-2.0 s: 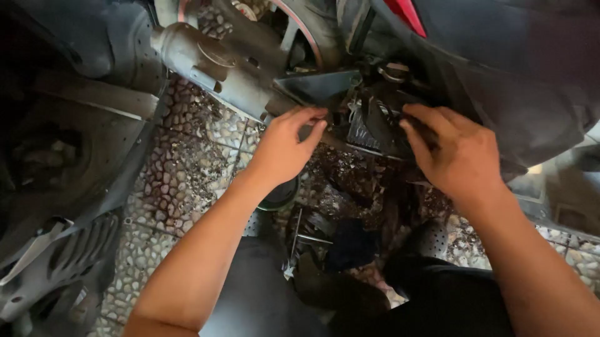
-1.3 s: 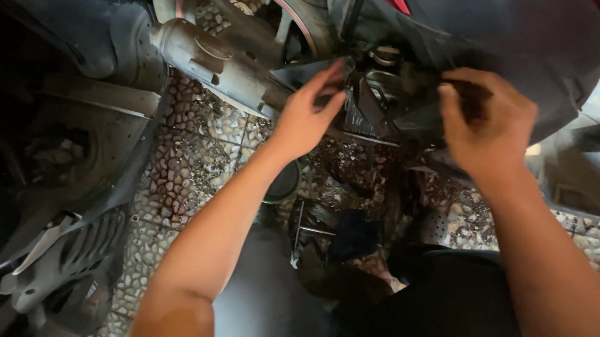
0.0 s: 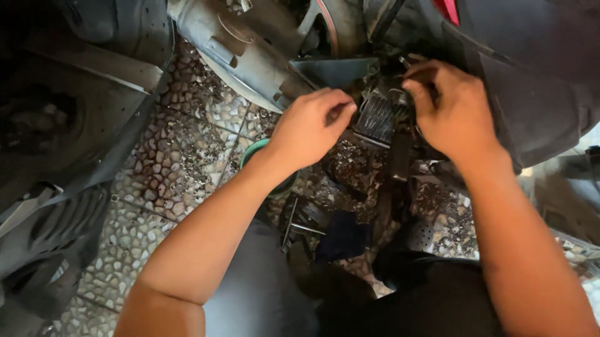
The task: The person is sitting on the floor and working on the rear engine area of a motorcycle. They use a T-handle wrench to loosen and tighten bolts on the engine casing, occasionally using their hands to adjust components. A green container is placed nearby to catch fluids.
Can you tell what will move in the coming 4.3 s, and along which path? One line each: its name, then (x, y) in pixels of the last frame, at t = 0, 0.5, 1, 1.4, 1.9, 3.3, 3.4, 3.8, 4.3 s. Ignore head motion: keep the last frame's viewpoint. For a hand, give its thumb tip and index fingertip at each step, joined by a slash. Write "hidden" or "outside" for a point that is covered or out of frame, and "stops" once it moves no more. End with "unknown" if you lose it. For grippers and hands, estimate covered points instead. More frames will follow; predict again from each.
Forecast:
dark-handled cleaning brush: (418, 82) (425, 86) (430, 96) (436, 95) (424, 84) (410, 76) (425, 66) (427, 64) (439, 87)
left hand: (353, 108)/(350, 104) (347, 98)/(344, 96) stops
right hand: (409, 83)/(415, 79) (424, 81)/(428, 81) (424, 91)/(432, 92) (429, 95)/(438, 85) (413, 86)/(420, 78) (401, 84)/(401, 80) (412, 77)/(420, 74) (426, 71)/(427, 70) (427, 96)/(436, 92)

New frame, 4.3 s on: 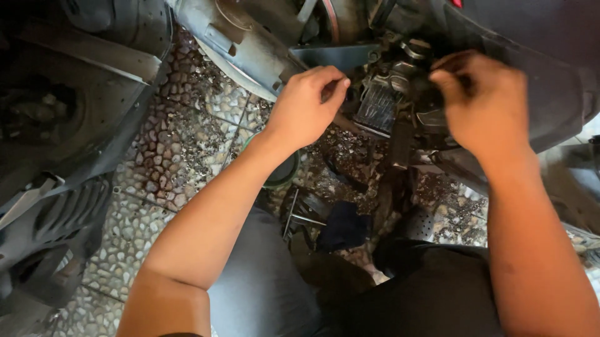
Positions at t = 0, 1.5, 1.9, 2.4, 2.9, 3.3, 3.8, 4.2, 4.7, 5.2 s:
dark-handled cleaning brush: (439, 73) (508, 79) (469, 92) (467, 94) (484, 83) (452, 93) (455, 97) (453, 92) (447, 90) (449, 101)
right hand: (426, 83)/(435, 78) (503, 82)/(522, 71) (460, 99)/(478, 87) (459, 95)/(471, 85) (472, 84)/(496, 72) (441, 87)/(456, 83) (445, 91)/(461, 87) (440, 94)/(455, 89) (437, 87)/(452, 79) (436, 93)/(451, 83)

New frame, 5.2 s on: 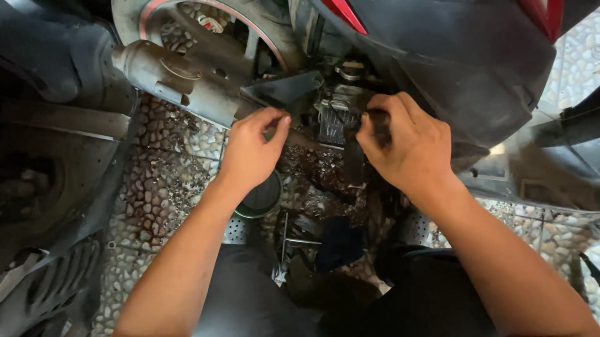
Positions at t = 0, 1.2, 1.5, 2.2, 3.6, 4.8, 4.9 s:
dark-handled cleaning brush: (377, 122) (428, 162) (399, 171) (399, 159) (316, 126) hidden hidden
left hand: (287, 120)/(285, 116) (281, 116)/(278, 112) (278, 117)/(275, 114) (276, 115)/(274, 112) (270, 114)/(267, 113) (261, 108)/(260, 110) (258, 108)/(258, 111)
right hand: (364, 116)/(373, 106) (445, 160)/(448, 158) (399, 180)/(396, 167) (402, 162)/(406, 150) (323, 132)/(315, 119) (387, 186)/(374, 176) (385, 190)/(367, 179)

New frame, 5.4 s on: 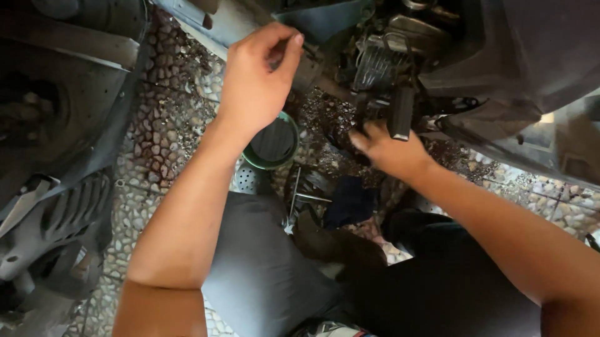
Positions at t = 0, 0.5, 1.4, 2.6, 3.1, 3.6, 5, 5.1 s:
dark-handled cleaning brush: (361, 114) (350, 106) (374, 99) (517, 67) (445, 53) (432, 33) (438, 39) (447, 28)
right hand: (371, 151)/(352, 136) (354, 141)/(340, 126) (374, 140)/(367, 127) (542, 58)/(556, 51) (433, 69)/(456, 52) (444, 36)/(453, 28) (444, 37)/(455, 35) (465, 39)/(467, 28)

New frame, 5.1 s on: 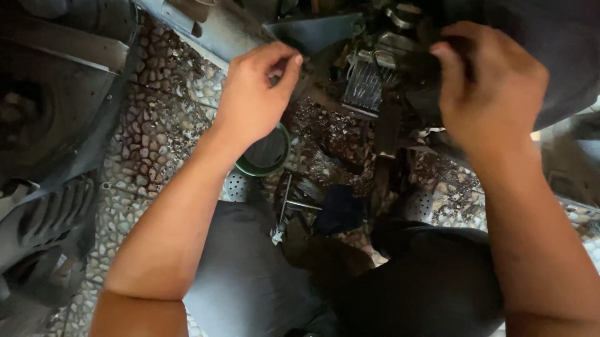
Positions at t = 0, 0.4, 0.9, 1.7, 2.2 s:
dark-handled cleaning brush: (436, 47) (430, 53) (425, 67) (421, 67) hidden
right hand: (454, 58)/(455, 48) (434, 56)/(443, 44) (424, 67)/(434, 64) (433, 71)/(438, 70) (535, 83)/(518, 87)

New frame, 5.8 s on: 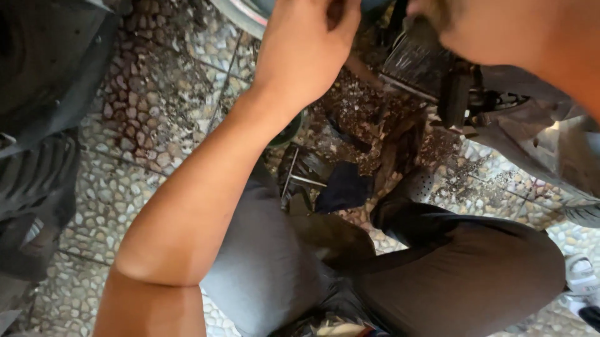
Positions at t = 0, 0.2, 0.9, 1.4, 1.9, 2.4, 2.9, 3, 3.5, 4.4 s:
dark-handled cleaning brush: hidden hidden (439, 97) (464, 79) (384, 45) (419, 60) (424, 62) (414, 55) (402, 43) (349, 6)
left hand: outside (359, 3)/(344, 5) (357, 4)/(342, 10) (403, 79)/(387, 88) (373, 70)/(365, 70) (408, 69)/(402, 61) (416, 73)/(411, 68) (407, 65)/(400, 67) (392, 71)/(382, 66) (340, 37)/(337, 31)
right hand: (446, 9)/(456, 2) (438, 15)/(449, 0) (439, 115)/(452, 108) (450, 123)/(460, 102) (409, 166)/(415, 123) (413, 177)/(414, 132) (410, 177)/(411, 132) (410, 177)/(411, 132) (407, 177)/(409, 131) (405, 178)/(404, 136)

